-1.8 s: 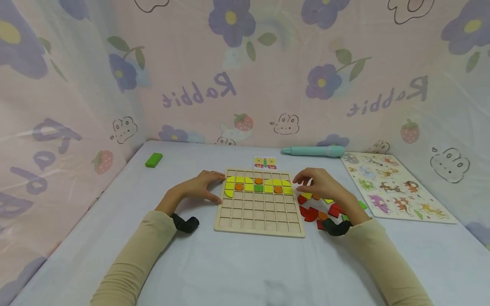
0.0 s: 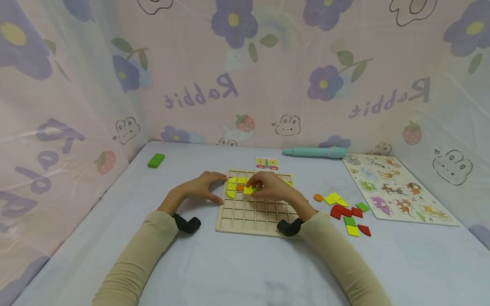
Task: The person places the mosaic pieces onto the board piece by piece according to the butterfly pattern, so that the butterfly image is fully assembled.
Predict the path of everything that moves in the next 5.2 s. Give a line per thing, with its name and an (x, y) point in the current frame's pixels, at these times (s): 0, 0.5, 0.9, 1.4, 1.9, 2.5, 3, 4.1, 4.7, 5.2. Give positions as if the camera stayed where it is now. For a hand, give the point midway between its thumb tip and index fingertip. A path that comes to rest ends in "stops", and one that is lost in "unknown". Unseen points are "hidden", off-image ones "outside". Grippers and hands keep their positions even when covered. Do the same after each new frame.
yellow square tile: (335, 196) (335, 196) (335, 196) (335, 196) (335, 196) (335, 196) (334, 195) (313, 182) (252, 186) (250, 194)
right hand: (251, 193) (244, 195) (242, 196) (246, 192) (304, 182) (338, 193) (334, 196) (315, 185) (255, 188) (252, 195)

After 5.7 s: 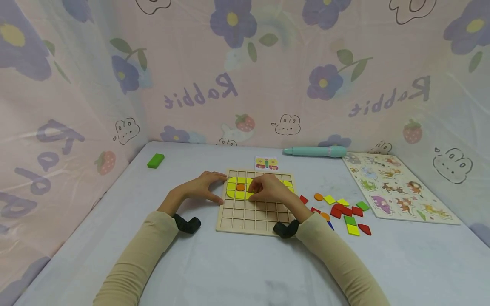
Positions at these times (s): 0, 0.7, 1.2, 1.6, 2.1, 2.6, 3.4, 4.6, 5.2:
green square tile: (363, 206) (363, 206) (363, 205) (363, 205) (363, 205) (361, 204) (288, 187) (260, 196) (260, 196)
right hand: (251, 197) (287, 185) (317, 197) (338, 199) (365, 204) (365, 207) (290, 190) (263, 196) (315, 189)

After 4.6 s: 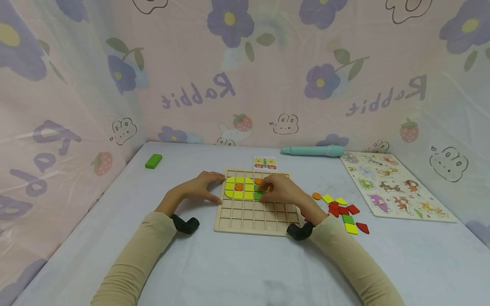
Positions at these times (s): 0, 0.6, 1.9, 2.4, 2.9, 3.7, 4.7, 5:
yellow square tile: (327, 199) (327, 199) (326, 197) (325, 197) (316, 191) (270, 195) stops
right hand: (262, 195) (313, 188) (326, 199) (327, 199) (317, 194) (271, 197) (277, 193) (305, 189)

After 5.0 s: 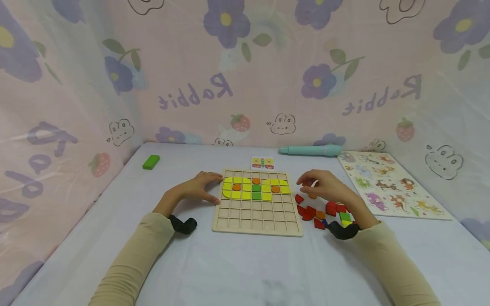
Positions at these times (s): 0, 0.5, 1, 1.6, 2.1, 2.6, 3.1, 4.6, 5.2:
yellow square tile: (347, 224) (347, 224) (347, 224) (347, 225) (327, 208) (285, 195) (278, 197) stops
right hand: (302, 188) (340, 204) (350, 225) (350, 229) (329, 211) (287, 197) (280, 200) (339, 197) (336, 198)

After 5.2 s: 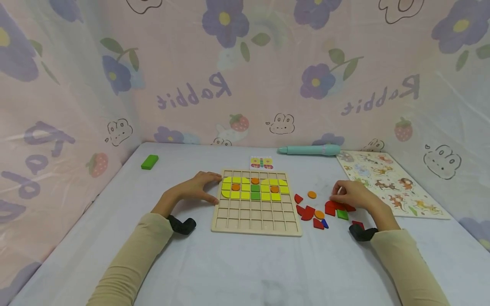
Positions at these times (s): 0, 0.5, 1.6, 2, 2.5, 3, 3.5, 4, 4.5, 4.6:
yellow quarter-circle tile: (338, 199) (338, 198) (288, 199) stops
right hand: (335, 198) (340, 199) (290, 200) (287, 200) (289, 199) (289, 198) (304, 190) (301, 200) stops

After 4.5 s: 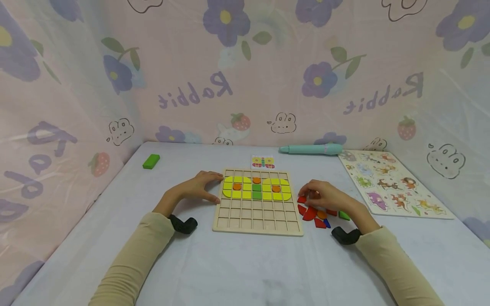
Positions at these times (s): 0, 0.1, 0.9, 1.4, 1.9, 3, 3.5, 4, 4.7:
red quarter-circle tile: (302, 200) (302, 200) (265, 188) (234, 197) (225, 202) stops
red square tile: (353, 207) (353, 207) (353, 207) (353, 207) (353, 207) (353, 207) (353, 207) (351, 206) (330, 191)
right hand: (305, 201) (305, 201) (267, 191) (237, 199) (227, 203) (282, 193) (337, 200) (353, 207) (332, 193)

